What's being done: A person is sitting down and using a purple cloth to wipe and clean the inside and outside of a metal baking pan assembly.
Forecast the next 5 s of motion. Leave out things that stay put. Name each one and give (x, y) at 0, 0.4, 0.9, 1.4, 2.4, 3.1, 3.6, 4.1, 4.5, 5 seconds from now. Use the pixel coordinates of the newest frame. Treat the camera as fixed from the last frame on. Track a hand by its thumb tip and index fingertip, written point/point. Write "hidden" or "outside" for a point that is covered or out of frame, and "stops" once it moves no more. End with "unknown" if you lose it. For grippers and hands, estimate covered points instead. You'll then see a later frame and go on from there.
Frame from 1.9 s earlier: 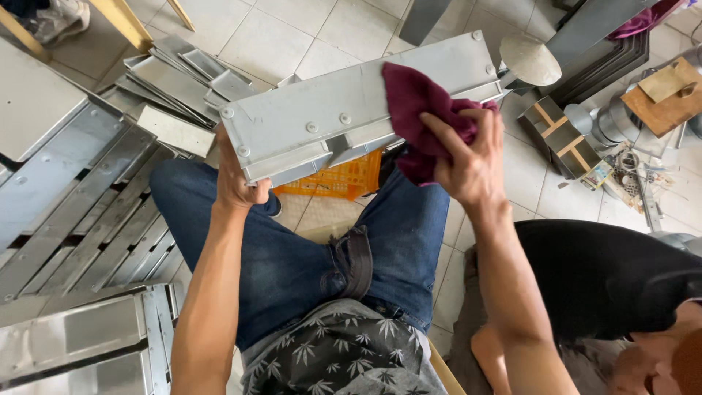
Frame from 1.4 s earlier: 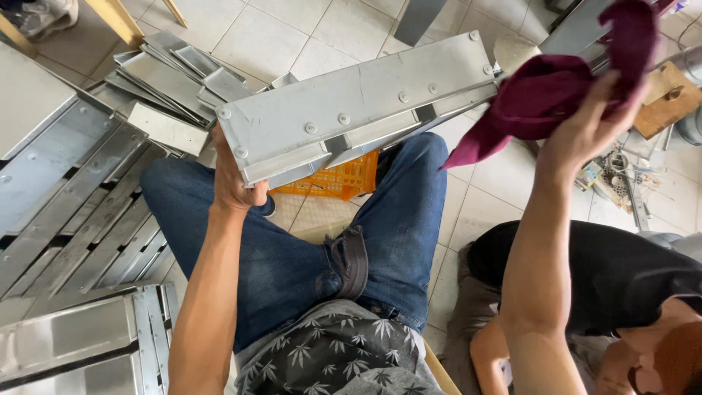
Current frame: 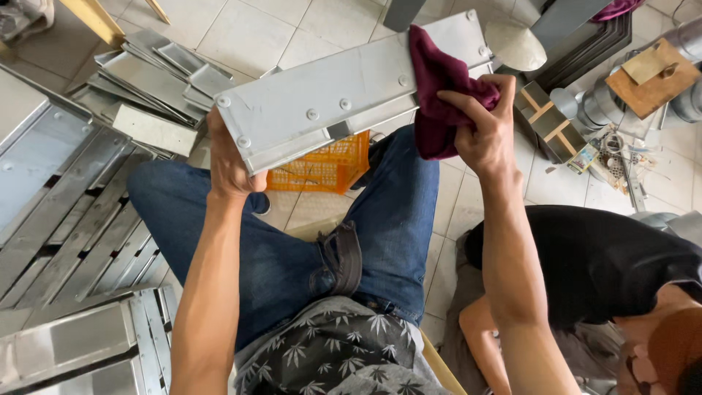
metal three-loaf baking pan assembly: (353, 95) (361, 89) (343, 98) (355, 84) (369, 98) (319, 124) (297, 96) (300, 100) (294, 103) (291, 104)
purple cloth: (445, 93) (512, 82) (446, 96) (474, 92) (446, 128) (394, 71) (420, 81) (436, 4) (281, 55) (278, 64)
left hand: (268, 163)/(247, 113) (271, 164)/(258, 113) (256, 176)/(231, 117) (265, 149)/(257, 123) (262, 143)/(196, 99) (252, 195)/(267, 169) (255, 168)/(246, 153) (261, 162)/(229, 147) stops
right hand: (473, 121)/(443, 101) (539, 88)/(529, 65) (462, 107)/(461, 59) (510, 89)/(491, 63) (441, 51)/(438, 61) (388, 82)/(389, 66) (430, 53)/(422, 61) outside (279, 85)/(270, 52) (274, 106)/(268, 94)

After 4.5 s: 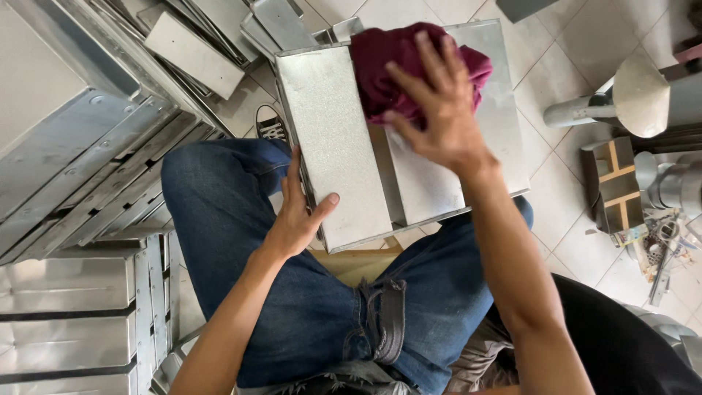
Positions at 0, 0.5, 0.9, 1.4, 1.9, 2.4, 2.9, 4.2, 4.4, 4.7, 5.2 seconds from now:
purple cloth: (411, 72) (401, 80) (424, 176) (411, 71) (427, 137) (466, 127) (361, 71) (367, 185) (369, 192) (372, 128) (367, 102)
left hand: (335, 201)/(296, 153) (333, 198)/(296, 156) (332, 199)/(293, 149) (335, 199)/(297, 155) (336, 200)/(296, 155) (335, 197)/(295, 150) (329, 198)/(292, 153) (289, 175)/(299, 183) (300, 175)/(304, 175) (315, 179)/(301, 148) (313, 187)/(299, 150)
right hand: (392, 109)/(399, 62) (376, 137)/(371, 110) (401, 219)/(400, 178) (375, 98)/(381, 62) (393, 213)/(400, 203) (478, 145)/(467, 156) (334, 94)/(315, 50) (337, 250)/(311, 226) (342, 247)/(330, 201) (324, 139)/(362, 106) (311, 89)/(346, 99)

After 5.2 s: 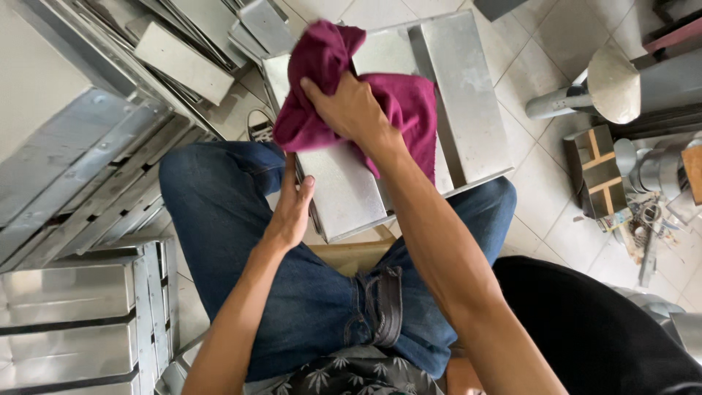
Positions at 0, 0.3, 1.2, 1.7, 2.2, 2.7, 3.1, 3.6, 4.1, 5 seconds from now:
purple cloth: (356, 101) (378, 161) (357, 103) (398, 186) (391, 105) (410, 104) (431, 148) (507, 91) (441, 95) (451, 166)
left hand: (311, 180)/(295, 149) (314, 178)/(289, 146) (315, 186)/(294, 150) (315, 185)/(291, 151) (315, 184)/(291, 150) (315, 176)/(290, 142) (317, 175)/(289, 136) (313, 182)/(288, 144) stops
right hand: (304, 90)/(337, 100) (321, 173)/(358, 184) (312, 65)/(339, 81) (369, 204)/(389, 202) (361, 129)/(372, 104) (369, 156)/(395, 139) (397, 210)/(403, 206) (581, 43)/(550, 20) (417, 18)/(410, 65) (417, 148)/(441, 181)

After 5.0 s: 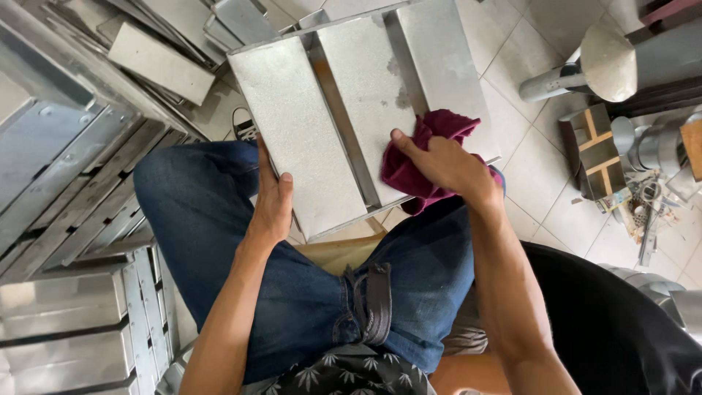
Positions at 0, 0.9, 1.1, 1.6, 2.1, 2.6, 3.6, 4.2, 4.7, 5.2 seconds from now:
purple cloth: (430, 156) (416, 93) (419, 89) (435, 154) (577, 72) (444, 61) (449, 72) (354, 79) (470, 73) (496, 100)
right hand: (392, 139)/(423, 171) (376, 10)/(388, 41) (342, 15)/(378, 43) (397, 147)/(422, 157) (693, 88)/(629, 28) (416, 71)/(418, 31) (455, 44)/(449, 52) (329, 123)/(333, 94) (466, 58)/(467, 71) (504, 89)/(513, 87)

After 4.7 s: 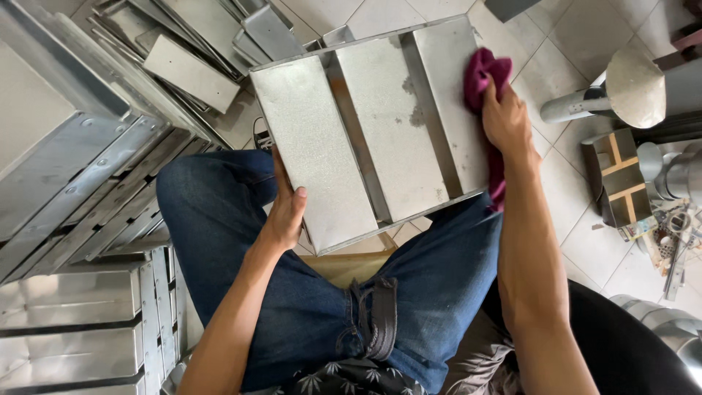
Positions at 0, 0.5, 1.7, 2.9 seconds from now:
purple cloth: (487, 97) (511, 126) (326, 190) (465, 65)
left hand: (306, 197)/(276, 154) (302, 196)/(276, 156) (242, 173)/(290, 164) (300, 188)/(274, 149)
right hand: (483, 83)/(484, 94) (519, 117)/(530, 114) (298, 262)/(305, 246) (477, 113)/(501, 87)

